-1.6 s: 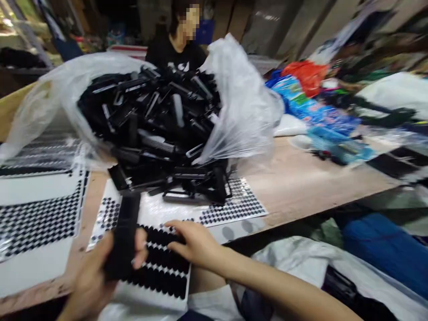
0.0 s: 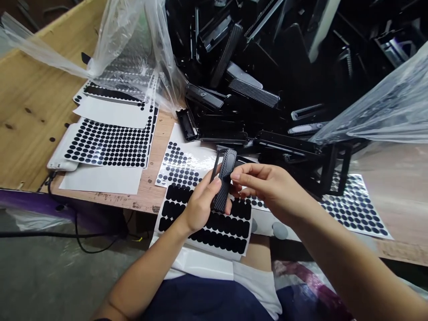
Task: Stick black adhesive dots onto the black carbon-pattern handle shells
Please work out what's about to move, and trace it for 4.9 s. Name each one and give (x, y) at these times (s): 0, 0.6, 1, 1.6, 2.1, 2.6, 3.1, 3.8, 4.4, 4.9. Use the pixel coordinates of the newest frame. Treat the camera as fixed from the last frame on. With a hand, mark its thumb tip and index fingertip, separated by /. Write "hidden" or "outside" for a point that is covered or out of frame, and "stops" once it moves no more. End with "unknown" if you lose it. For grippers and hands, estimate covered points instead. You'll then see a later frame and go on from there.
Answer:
black carbon-pattern handle shell: (223, 179) (223, 178) (225, 178) (222, 178) (224, 180) (230, 185) (229, 184) (230, 185) (229, 184) (217, 179)
black carbon-pattern handle shell: hidden hidden hidden hidden hidden hidden hidden hidden (272, 164) (269, 180)
round black adhesive dot: (229, 178) (225, 178) (227, 179) (224, 177) (227, 179) (232, 186) (231, 186) (232, 187) (231, 185) hidden
oval black adhesive pad: hidden hidden hidden (252, 219) (275, 184) (243, 169) (241, 169) (241, 171) (238, 168) (216, 163)
left hand: (221, 175)/(230, 167) (221, 176)/(230, 166) (225, 178)/(232, 168) (218, 170)/(228, 175) (220, 173)/(234, 175) (226, 178)/(241, 184) (225, 177)/(240, 185) (226, 180)/(243, 182) (224, 178)/(238, 174) (228, 179)/(231, 166)
right hand: (227, 173)/(234, 184) (223, 175)/(230, 180) (225, 174)/(239, 172) (258, 218)/(255, 219) (283, 176)/(284, 183) (249, 162)/(252, 167) (246, 162)/(250, 166) (246, 165)/(251, 167) (252, 164)/(253, 161) (269, 169)/(248, 176)

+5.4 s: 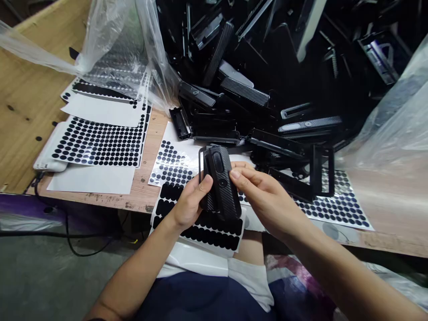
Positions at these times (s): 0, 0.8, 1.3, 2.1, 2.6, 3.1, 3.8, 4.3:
black carbon-pattern handle shell: (207, 180) (204, 174) (203, 172) (209, 173) stops
oval black adhesive pad: (207, 159) (206, 155) (205, 156) (212, 158) (219, 162) stops
round black adhesive dot: hidden (235, 181) (220, 180) (225, 183) (228, 189) (225, 190) (226, 191) hidden
oval black adhesive pad: hidden hidden hidden hidden (257, 200) (234, 173) stops
left hand: (216, 175)/(225, 175) (214, 171)/(218, 180) (215, 172)/(217, 178) (221, 175)/(224, 175) (223, 181)/(226, 179) stops
right hand: (226, 169)/(220, 184) (232, 180)/(236, 187) (216, 181)/(225, 184) (233, 174)/(238, 175) (257, 192)/(261, 198) (239, 166)/(243, 171) (237, 166)/(241, 169) (239, 169)/(237, 158)

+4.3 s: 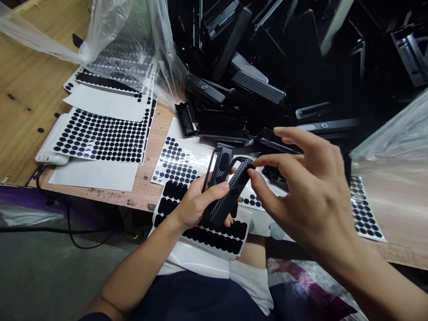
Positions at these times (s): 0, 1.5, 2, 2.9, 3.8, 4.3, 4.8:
black carbon-pattern handle shell: (219, 173) (211, 175) (204, 172) (207, 171) (208, 171) (209, 169) (211, 168)
black carbon-pattern handle shell: (230, 192) (224, 169) (216, 172) (218, 168) stops
black carbon-pattern handle shell: (276, 177) (218, 201) (225, 189) (229, 190) (230, 191) (228, 190) (224, 193)
oval black adhesive pad: (242, 177) (227, 162) hidden hidden hidden hidden hidden
round black adhesive dot: hidden hidden hidden (237, 192) (235, 192) (231, 189) (227, 192)
oval black adhesive pad: hidden hidden hidden hidden hidden (234, 205) (248, 175)
left hand: (231, 182)/(235, 179) (223, 172)/(223, 177) (222, 181)/(224, 174) (227, 181)/(222, 173) (230, 183)/(222, 173) (226, 179)/(229, 183) (218, 179)/(229, 184)
right hand: (249, 171)/(248, 160) (229, 203)/(217, 200) (250, 153)/(247, 152) (235, 191)/(241, 197) (232, 189)/(247, 192) (240, 204)/(236, 205) (253, 164)/(257, 171)

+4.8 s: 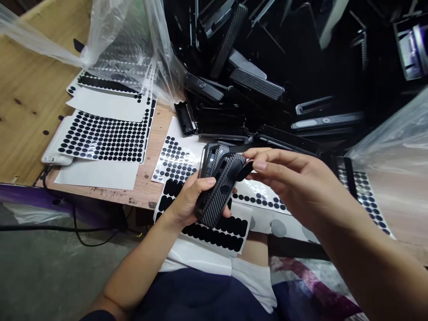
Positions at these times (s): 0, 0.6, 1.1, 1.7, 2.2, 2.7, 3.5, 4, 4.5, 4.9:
black carbon-pattern handle shell: (209, 166) (205, 166) (207, 165) (206, 165) (232, 189) hidden hidden hidden hidden hidden
black carbon-pattern handle shell: (217, 163) (216, 165) (218, 165) (217, 164) (240, 200) hidden hidden hidden hidden hidden
black carbon-pattern handle shell: (222, 190) (222, 191) (223, 192) (222, 191) (247, 215) hidden hidden hidden hidden hidden
black carbon-pattern handle shell: (343, 174) (343, 174) (343, 174) (343, 174) (343, 174) (343, 174) outside (234, 193) (220, 185) (215, 183)
oval black adhesive pad: (244, 171) (234, 172) (236, 174) (233, 174) hidden hidden hidden hidden hidden hidden
left hand: (216, 176)/(228, 181) (217, 178)/(227, 181) (219, 180)/(224, 178) (218, 178)/(223, 179) (244, 199)/(221, 154) (223, 167)/(229, 167) (235, 168)/(236, 162) (246, 190)/(243, 177) (233, 169)/(237, 170) (222, 162)/(232, 163)
right hand: (249, 160)/(253, 167) (237, 165)/(245, 171) (237, 165)/(244, 170) (239, 165)/(244, 161) (250, 178)/(244, 157) outside (358, 170)/(360, 162) (257, 240)/(254, 209) outside unknown

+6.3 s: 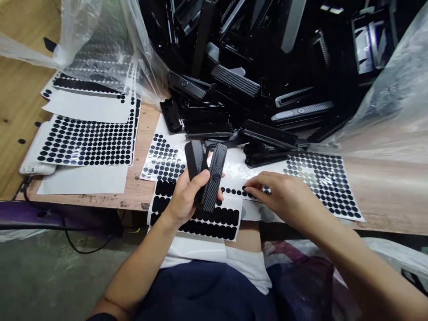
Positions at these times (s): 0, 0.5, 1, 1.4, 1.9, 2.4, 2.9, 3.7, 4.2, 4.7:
black carbon-pattern handle shell: (195, 168) (185, 172) (181, 171) (180, 171) (183, 169) (184, 170) (183, 168) (178, 168) (179, 166) (181, 165)
round black adhesive dot: (245, 190) (221, 180) (215, 179) (214, 178) (215, 179) (210, 176) (212, 183) (214, 185) stops
oval black adhesive pad: hidden hidden hidden hidden hidden (222, 195) (227, 167) (221, 167) stops
left hand: (212, 167)/(218, 167) (211, 170)/(220, 168) (210, 169)/(215, 175) (209, 170)/(219, 176) (210, 170)/(215, 175) (205, 165)/(221, 169) (206, 169)/(221, 181) stops
right hand: (248, 187)/(247, 191) (217, 179)/(225, 185) (212, 179)/(220, 184) (209, 179)/(220, 185) (213, 174)/(224, 174) (223, 194)/(221, 193) (230, 159)/(237, 164) (219, 159)/(225, 163) (223, 160)/(225, 159) (227, 160)/(222, 160)

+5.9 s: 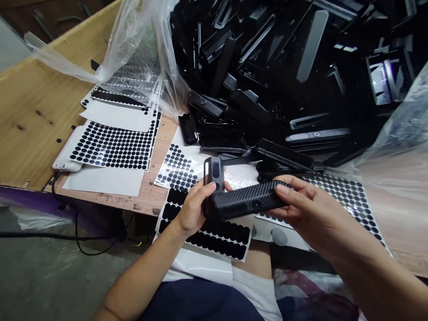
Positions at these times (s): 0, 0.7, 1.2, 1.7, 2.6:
black carbon-pattern handle shell: (249, 200) (270, 166) (222, 191) stops
round black adhesive dot: hidden hidden hidden (261, 210) (224, 189)
left hand: (214, 181)/(227, 187) (216, 179)/(225, 176) (230, 188)/(229, 182) (218, 173)/(228, 183) (220, 179)/(227, 181)
right hand: (271, 184)/(270, 187) (285, 170)/(296, 195) (244, 214)/(238, 218) (256, 204)/(263, 209) (220, 188)/(229, 193)

